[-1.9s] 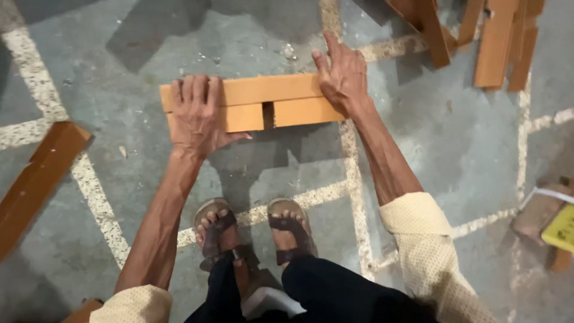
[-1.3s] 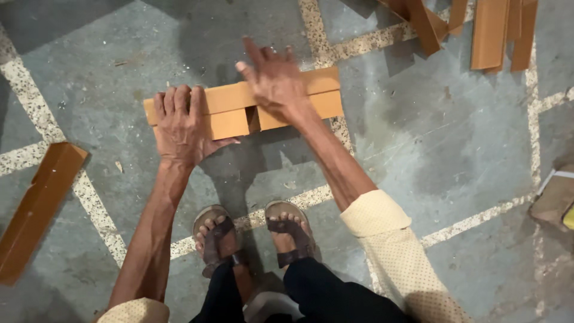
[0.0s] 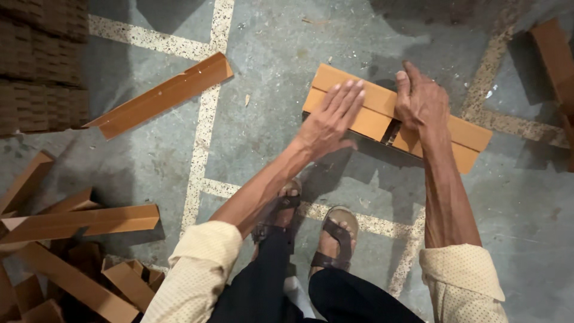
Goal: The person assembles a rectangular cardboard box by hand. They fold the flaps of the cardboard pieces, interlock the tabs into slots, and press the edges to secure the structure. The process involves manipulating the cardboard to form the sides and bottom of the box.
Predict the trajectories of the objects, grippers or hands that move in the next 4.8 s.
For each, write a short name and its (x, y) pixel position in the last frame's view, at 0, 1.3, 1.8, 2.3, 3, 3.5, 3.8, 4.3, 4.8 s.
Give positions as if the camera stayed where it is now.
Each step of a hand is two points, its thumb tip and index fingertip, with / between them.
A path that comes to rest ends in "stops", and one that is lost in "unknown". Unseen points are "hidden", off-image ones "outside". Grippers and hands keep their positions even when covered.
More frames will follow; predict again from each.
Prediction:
long orange-brown cardboard assembly with a center notch: (396, 118) (379, 119) (373, 134) (371, 130) (368, 127) (367, 128) (373, 128) (372, 129) (368, 130)
left hand: (351, 148)/(360, 90) (286, 59)/(287, 78) (279, 77)/(293, 99) (365, 115)/(357, 93) (351, 111)/(350, 95) (353, 109)/(350, 97) (355, 107)/(354, 96) (355, 106)/(353, 95) (355, 110)/(349, 98)
right hand: (402, 72)/(408, 60) (526, 136)/(482, 141) (516, 141)/(483, 140) (388, 103)/(419, 85) (429, 102)/(453, 89) (386, 101)/(414, 81) (414, 104)/(440, 85) (408, 100)/(434, 81) (447, 113)/(471, 105)

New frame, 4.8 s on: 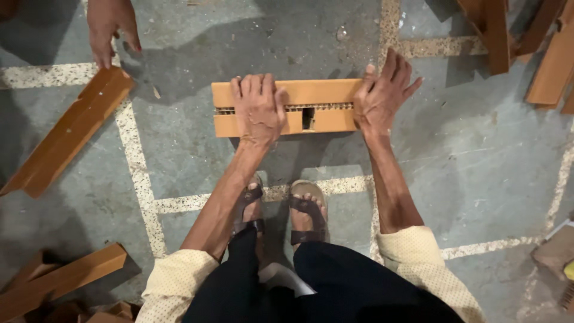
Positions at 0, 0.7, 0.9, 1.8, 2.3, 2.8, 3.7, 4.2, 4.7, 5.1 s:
long orange-brown cardboard assembly with a center notch: (303, 107) (303, 108) (299, 111) (318, 113) (317, 108) (317, 108) (322, 105) stops
left hand: (281, 92)/(271, 81) (332, 99)/(305, 66) (323, 97)/(303, 60) (251, 82)/(227, 53) (218, 61)/(222, 55) (220, 57)/(235, 66) (221, 57)/(238, 66) (209, 56)/(235, 67) (212, 56)/(238, 67) (213, 57)/(240, 67)
right hand: (374, 68)/(395, 52) (365, 72)/(385, 54) (333, 83)/(351, 56) (294, 76)/(300, 41) (292, 74)/(297, 41) (274, 77)/(281, 45) (272, 76)/(281, 45) (270, 76)/(278, 46) stops

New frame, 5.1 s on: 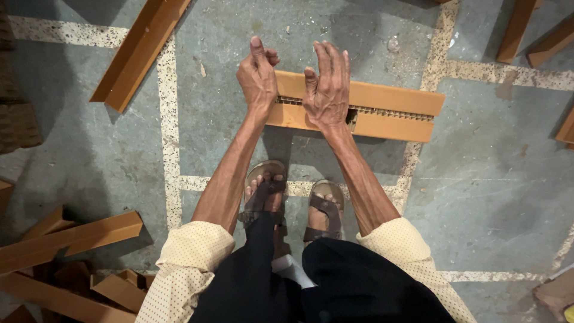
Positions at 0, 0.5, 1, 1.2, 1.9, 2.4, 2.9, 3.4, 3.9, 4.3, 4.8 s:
long orange-brown cardboard assembly with a center notch: (352, 106) (351, 105) (348, 98) (345, 102) (335, 103) (337, 101) (335, 105) (334, 104) (332, 104) (328, 104) (333, 98)
left hand: (255, 41)/(276, 57) (253, 41)/(274, 56) (244, 36)/(266, 51) (232, 39)/(258, 52) (242, 35)/(256, 56) (243, 38)/(256, 57) (245, 36)/(256, 56) (247, 40)/(258, 60) (220, 94)/(244, 90) (265, 99)/(234, 77) (332, 124)/(328, 68)
right hand: (308, 68)/(318, 43) (305, 68)/(315, 43) (306, 69)/(320, 40) (297, 72)/(310, 39) (341, 75)/(363, 46) (381, 71)/(403, 48) (399, 72)/(418, 51) (420, 80)/(445, 62) (443, 128)/(408, 118) (422, 110)/(415, 123) (372, 45)/(375, 40)

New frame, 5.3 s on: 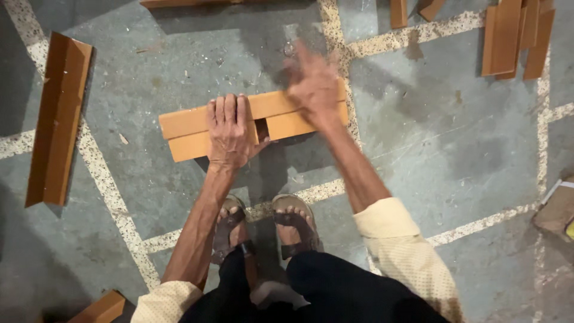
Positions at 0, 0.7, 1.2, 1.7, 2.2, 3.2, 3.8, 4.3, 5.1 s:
long orange-brown cardboard assembly with a center notch: (255, 119) (253, 122) (239, 131) (262, 117) (265, 112) (260, 124) (268, 121) stops
left hand: (268, 140)/(240, 97) (266, 142)/(238, 99) (265, 138)/(239, 106) (278, 133)/(246, 112) (287, 128)/(260, 97) (273, 144)/(245, 102) (277, 143)/(249, 100) (208, 81)/(161, 48) (184, 86)/(166, 64)
right hand: (290, 63)/(302, 38) (327, 53)/(329, 35) (312, 72)/(314, 55) (279, 83)/(278, 54) (287, 83)/(287, 72) (332, 63)/(329, 46) (283, 88)/(279, 69) (278, 91)/(278, 82) (281, 84)/(280, 74)

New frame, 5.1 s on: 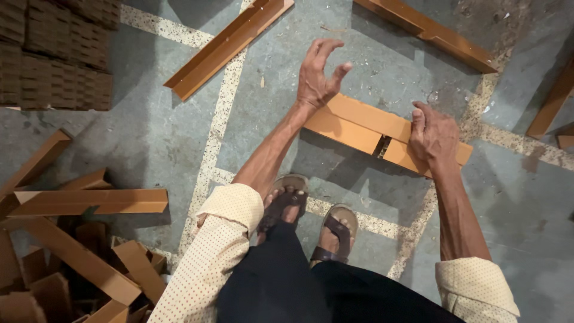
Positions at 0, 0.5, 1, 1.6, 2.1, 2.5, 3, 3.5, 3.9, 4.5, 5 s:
long orange-brown cardboard assembly with a center notch: (385, 133) (385, 134) (385, 135) (384, 136) (382, 140) (378, 139) stops
left hand: (351, 66)/(340, 45) (346, 62)/(337, 48) (340, 55)/(334, 51) (340, 56)/(333, 54) (335, 60)/(328, 58) (339, 63)/(327, 62) (325, 53)/(321, 61) (321, 51)/(319, 60) stops
right hand: (416, 110)/(415, 103) (417, 110)/(415, 104) (417, 110)/(415, 104) (416, 111)/(415, 106) (432, 115)/(427, 109) (469, 128)/(470, 119) (474, 126)/(474, 115) (476, 127)/(470, 117) stops

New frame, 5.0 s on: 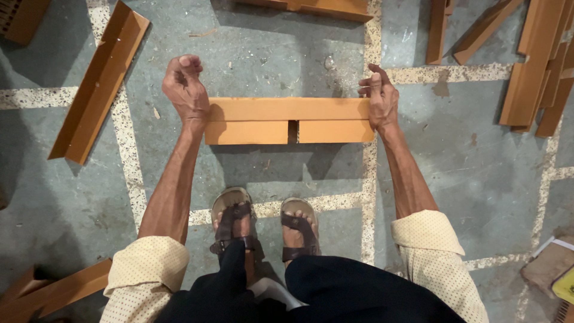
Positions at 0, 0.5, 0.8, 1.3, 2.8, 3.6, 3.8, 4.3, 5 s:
left hand: (185, 57)/(198, 62) (184, 59)/(198, 64) (184, 58)/(199, 65) (183, 58)/(199, 66) (186, 62)/(202, 73) (185, 62)/(203, 73) (185, 61)/(203, 73) (206, 58)/(199, 67) (282, 152)/(275, 110)
right hand: (377, 73)/(369, 66) (377, 73)/(370, 66) (378, 74)/(370, 67) (378, 74)/(370, 67) (378, 77)/(369, 71) (380, 77)/(370, 71) (380, 78)/(370, 72) (374, 77)/(373, 65) (304, 93)/(310, 65)

